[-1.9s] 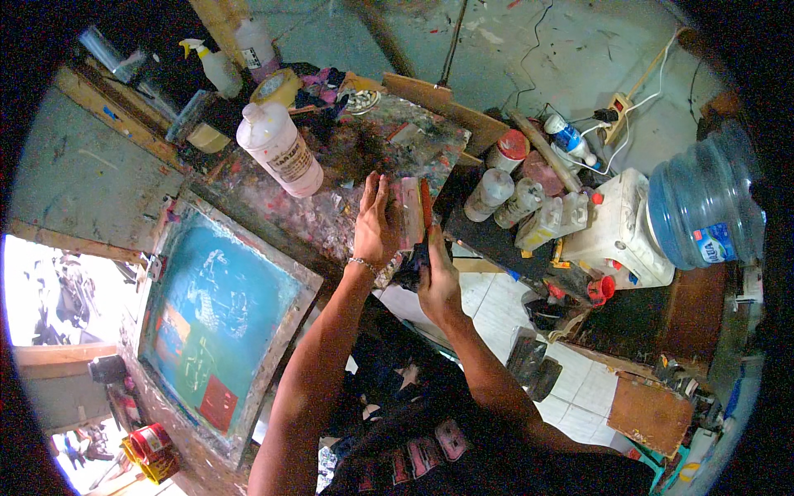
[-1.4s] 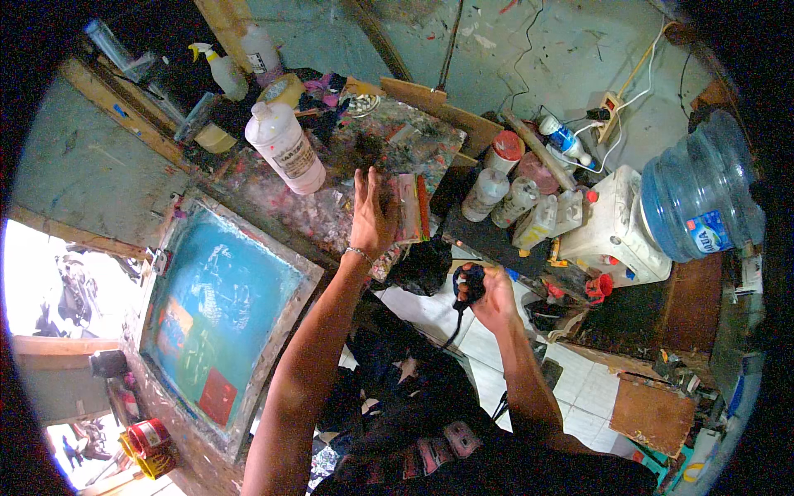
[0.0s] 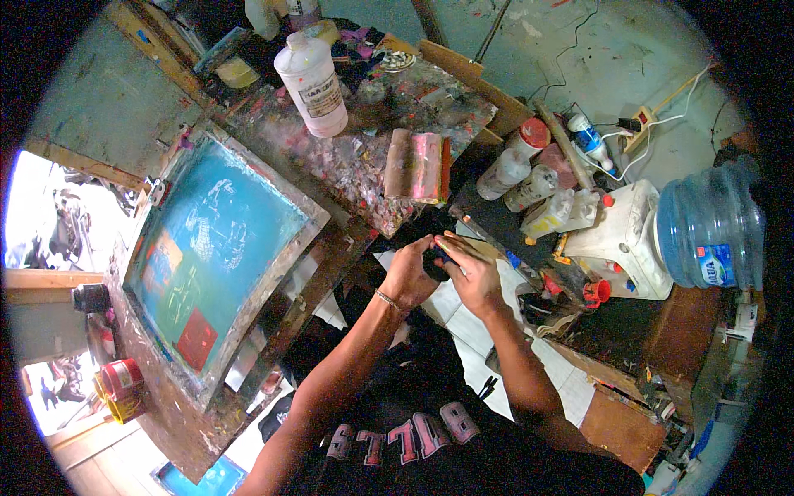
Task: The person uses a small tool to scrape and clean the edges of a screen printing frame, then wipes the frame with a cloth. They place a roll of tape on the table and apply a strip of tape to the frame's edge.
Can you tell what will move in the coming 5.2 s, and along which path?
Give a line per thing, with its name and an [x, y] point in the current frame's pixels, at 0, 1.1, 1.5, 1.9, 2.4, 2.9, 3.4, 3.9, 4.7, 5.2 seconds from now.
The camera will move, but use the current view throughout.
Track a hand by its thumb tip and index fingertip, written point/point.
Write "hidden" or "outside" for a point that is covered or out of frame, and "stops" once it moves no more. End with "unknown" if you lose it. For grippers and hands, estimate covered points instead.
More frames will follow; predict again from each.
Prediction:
large wooden squeegee with orange blade: [417, 166] [426, 167] [426, 166] [424, 165] [422, 166] [437, 140] [416, 164] [420, 167] stops
dark blue cloth: [437, 262] [440, 192] [442, 197] [444, 155] [470, 254] [500, 239] [443, 190] [441, 161] [445, 202] [447, 181]
left hand: [438, 241]/[446, 241] [414, 176]/[416, 145] [414, 175]/[414, 142] [412, 170]/[404, 134] [410, 158]/[388, 124] [413, 162]/[435, 140] [410, 189]/[407, 150] [417, 178]/[416, 154] stops
right hand: [442, 262]/[439, 236] [445, 199]/[447, 185] [443, 204]/[445, 186] [443, 168]/[445, 157] [464, 249]/[464, 238] [504, 235]/[499, 233] [451, 203]/[452, 190] [445, 171]/[443, 160] [448, 205]/[447, 191] [449, 192]/[447, 182]

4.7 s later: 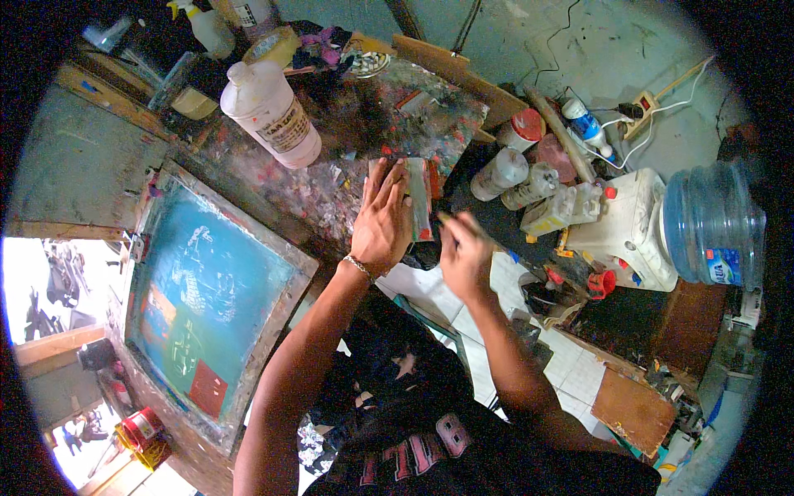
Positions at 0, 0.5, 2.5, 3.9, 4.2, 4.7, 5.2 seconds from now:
large wooden squeegee with orange blade: [414, 195] [414, 193] [411, 192] [424, 105] stops
small squeegee with orange blade: [406, 199] [406, 199] [406, 199] [406, 199] [410, 196] [419, 207] [421, 207]
dark blue cloth: [440, 224] [440, 201] [420, 277] [502, 272] [482, 245] [441, 215] [439, 196]
left hand: [405, 201]/[405, 172] [405, 200]/[405, 172] [399, 195]/[385, 160] [408, 111]/[393, 95] [407, 229]/[401, 166] [416, 242]/[413, 177] [418, 236]/[415, 174]
right hand: [444, 228]/[442, 212] [444, 213]/[440, 201] [430, 272]/[433, 271] [508, 270]/[508, 273] [486, 245]/[484, 241] [440, 226]/[441, 220] [444, 201]/[445, 198]

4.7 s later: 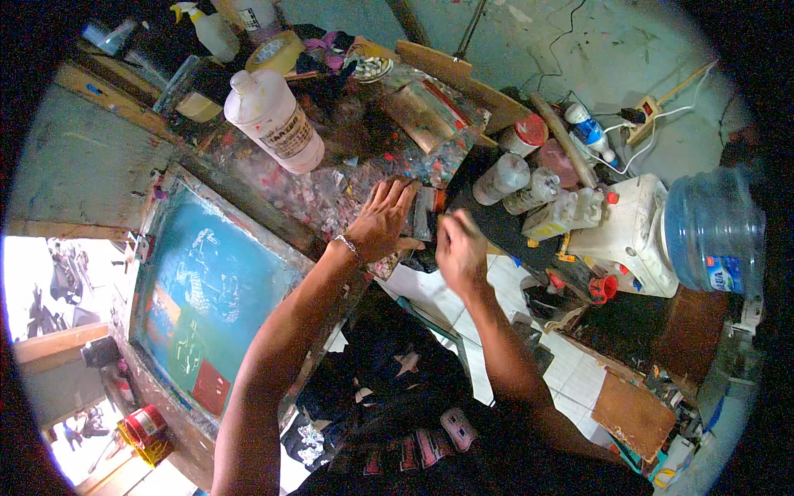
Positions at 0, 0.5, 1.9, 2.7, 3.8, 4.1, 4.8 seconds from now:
small squeegee with orange blade: [421, 212] [423, 212] [416, 211] [415, 220] [430, 102] stops
blue squeegee with green blade: [184, 87] [184, 87] [184, 87] [184, 87] [184, 87] [202, 81] [100, 100]
dark blue cloth: [442, 221] [440, 202] [421, 248] [434, 228] [496, 255] [500, 255] [512, 253]
left hand: [417, 247]/[414, 182] [419, 241]/[417, 179] [403, 208]/[404, 187] [398, 209]/[399, 191] [181, 123]/[193, 135] [185, 96]/[188, 106] [57, 134]/[75, 109]
right hand: [441, 231]/[441, 226] [445, 206]/[446, 204] [429, 242]/[430, 234] [442, 234]/[442, 226] [507, 254]/[504, 242] [521, 255]/[522, 245] [521, 246]/[518, 236]

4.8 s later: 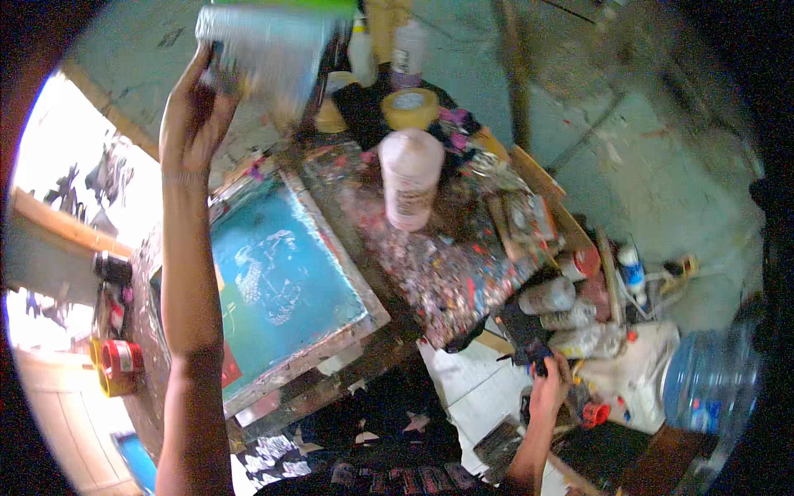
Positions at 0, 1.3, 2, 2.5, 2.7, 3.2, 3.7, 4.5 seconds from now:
blue squeegee with green blade: [270, 56] [473, 317] [480, 290] [480, 290] [450, 309] [468, 303] [472, 310] [472, 315]
dark blue cloth: [538, 361] [523, 358] [455, 313] [434, 244] [433, 251] stops
small scraper blade: hidden hidden hidden hidden hidden [501, 190] [531, 332] [490, 317]
left hand: [209, 51]/[237, 42] [462, 303]/[461, 277] [441, 308]/[455, 297] [414, 303]/[428, 296] [417, 310]/[428, 307] [464, 318]/[461, 301] [470, 295]/[477, 271] [469, 303]/[479, 282]
right hand: [548, 358]/[548, 349] [537, 358]/[535, 344] [447, 330]/[456, 308] [445, 222]/[455, 215] [479, 197]/[478, 188] [500, 200]/[500, 188] [530, 329]/[532, 319] [489, 323]/[488, 318]

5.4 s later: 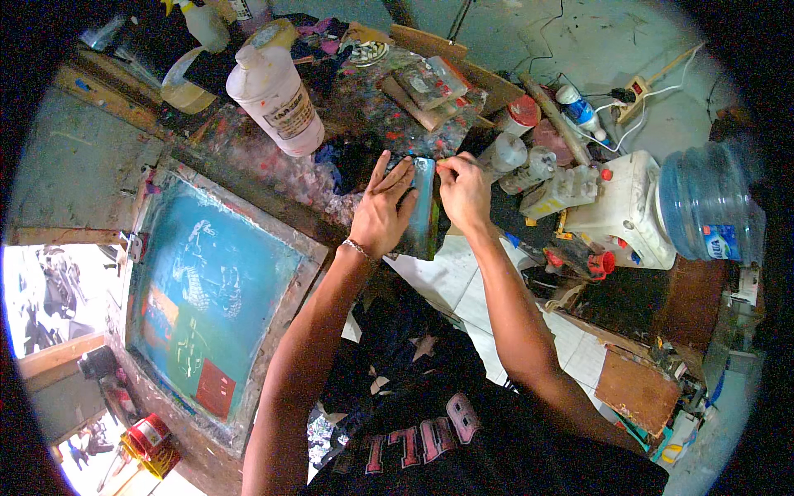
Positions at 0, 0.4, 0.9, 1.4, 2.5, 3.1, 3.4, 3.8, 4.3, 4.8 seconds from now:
small scraper blade: [439, 165] [439, 171] [441, 169] [439, 165] [429, 248] [426, 219] [424, 223] [436, 222] [432, 245] [434, 231]
right hand: [444, 170]/[442, 169] [444, 176]/[440, 175] [444, 175]/[441, 175] [444, 169]/[440, 169] [436, 253]/[434, 253] [442, 221]/[440, 215] [424, 225]/[429, 214] [441, 221]/[442, 220] [437, 246]/[435, 240] [439, 232]/[438, 227]

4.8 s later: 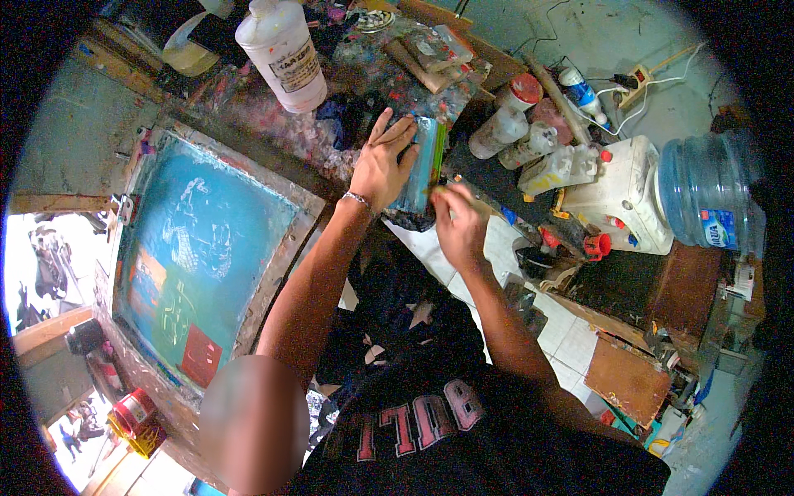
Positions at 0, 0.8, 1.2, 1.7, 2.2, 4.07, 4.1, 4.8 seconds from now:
small scraper blade: [434, 192] [439, 163] [442, 152] [436, 161] [440, 226] [433, 154] [436, 148] [466, 131]
right hand: [438, 193]/[438, 189] [441, 172]/[442, 167] [442, 166]/[444, 162] [438, 172]/[437, 167] [440, 227]/[439, 220] [438, 151]/[437, 150] [439, 146]/[438, 145] [471, 136]/[468, 133]

